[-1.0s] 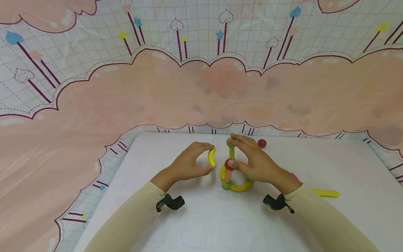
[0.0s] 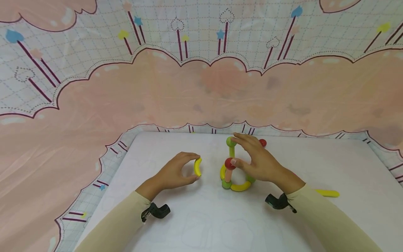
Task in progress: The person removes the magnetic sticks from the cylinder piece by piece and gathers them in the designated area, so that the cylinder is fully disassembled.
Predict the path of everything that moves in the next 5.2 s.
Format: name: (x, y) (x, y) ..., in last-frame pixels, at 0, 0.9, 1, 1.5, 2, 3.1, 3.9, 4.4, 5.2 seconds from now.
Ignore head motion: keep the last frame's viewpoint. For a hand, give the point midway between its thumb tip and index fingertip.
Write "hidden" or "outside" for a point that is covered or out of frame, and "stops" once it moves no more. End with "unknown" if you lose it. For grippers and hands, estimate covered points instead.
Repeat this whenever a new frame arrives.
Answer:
yellow curved magnetic stick: (197, 167) (181, 172) (180, 173) (173, 175) (170, 178) (166, 180) stops
left hand: (195, 167) (179, 174) (178, 174) (171, 176) (167, 178) (178, 171) (215, 173) (224, 172) (226, 174)
right hand: (226, 150) (239, 162) (240, 165) (242, 175) (242, 178) (243, 176) (240, 168) (232, 165) (224, 169)

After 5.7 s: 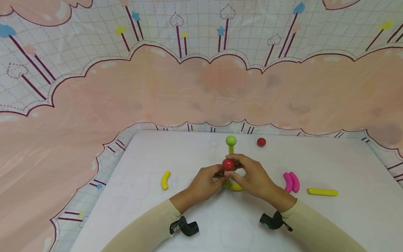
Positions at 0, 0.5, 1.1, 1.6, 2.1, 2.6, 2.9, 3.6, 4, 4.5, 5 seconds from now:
red magnetic ball: (228, 165) (229, 161) (237, 156) (253, 145) (263, 135) (269, 132) (271, 133) (272, 139) (271, 142) stops
right hand: (223, 167) (224, 164) (231, 158) (247, 146) (259, 136) (265, 132) (266, 133) (268, 139) (267, 142) (267, 143) (268, 135)

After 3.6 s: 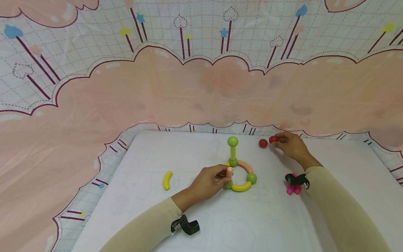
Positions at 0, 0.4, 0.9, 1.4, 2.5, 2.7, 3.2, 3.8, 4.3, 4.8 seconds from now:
green magnetic ball: (233, 141) (233, 141) (233, 141) (233, 141) (233, 141) (233, 141) (233, 141) (237, 142) (237, 139) (247, 135)
left hand: (227, 177) (227, 176) (227, 176) (225, 170) (222, 149) (225, 148) (229, 148) stops
right hand: (270, 141) (269, 143) (269, 144) (270, 136) (240, 138) (234, 141) (230, 144) (232, 144) (233, 141) (242, 136)

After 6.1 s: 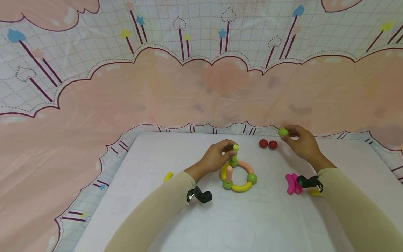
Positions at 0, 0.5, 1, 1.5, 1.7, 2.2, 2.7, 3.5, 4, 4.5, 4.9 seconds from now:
green magnetic ball: (283, 133) (286, 141) (285, 144) stops
left hand: (232, 150) (232, 150) (232, 149) (232, 149) (232, 149) (231, 149) (223, 151) (218, 172) (221, 181) (224, 183) (225, 183)
right hand: (279, 132) (281, 141) (280, 144) (279, 145) (279, 146) (280, 141) (271, 141) (248, 163) (234, 173) (227, 175) (223, 173)

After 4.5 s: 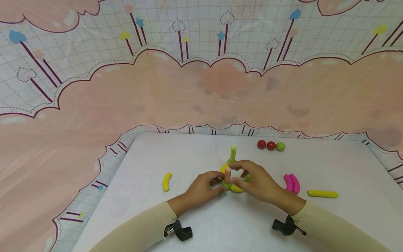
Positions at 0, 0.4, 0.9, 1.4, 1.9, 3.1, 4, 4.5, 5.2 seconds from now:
peach straight magnetic stick: (227, 175) (227, 175) (228, 175) (228, 175) (232, 172) (243, 168) (269, 166) (283, 166) (304, 170)
right hand: (226, 175) (222, 173) (222, 173) (224, 170) (229, 168) (249, 171) (275, 165) (289, 165) (310, 170)

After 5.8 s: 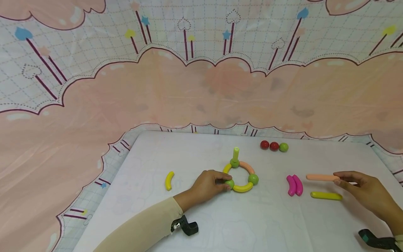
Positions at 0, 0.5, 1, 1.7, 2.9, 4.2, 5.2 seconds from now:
peach straight magnetic stick: (322, 178) (324, 185) (324, 188) stops
left hand: (227, 184) (227, 184) (227, 184) (227, 183) (223, 167) (232, 160) (232, 161)
right hand: (329, 176) (330, 182) (329, 184) (330, 188) (287, 159) (235, 152) (235, 144)

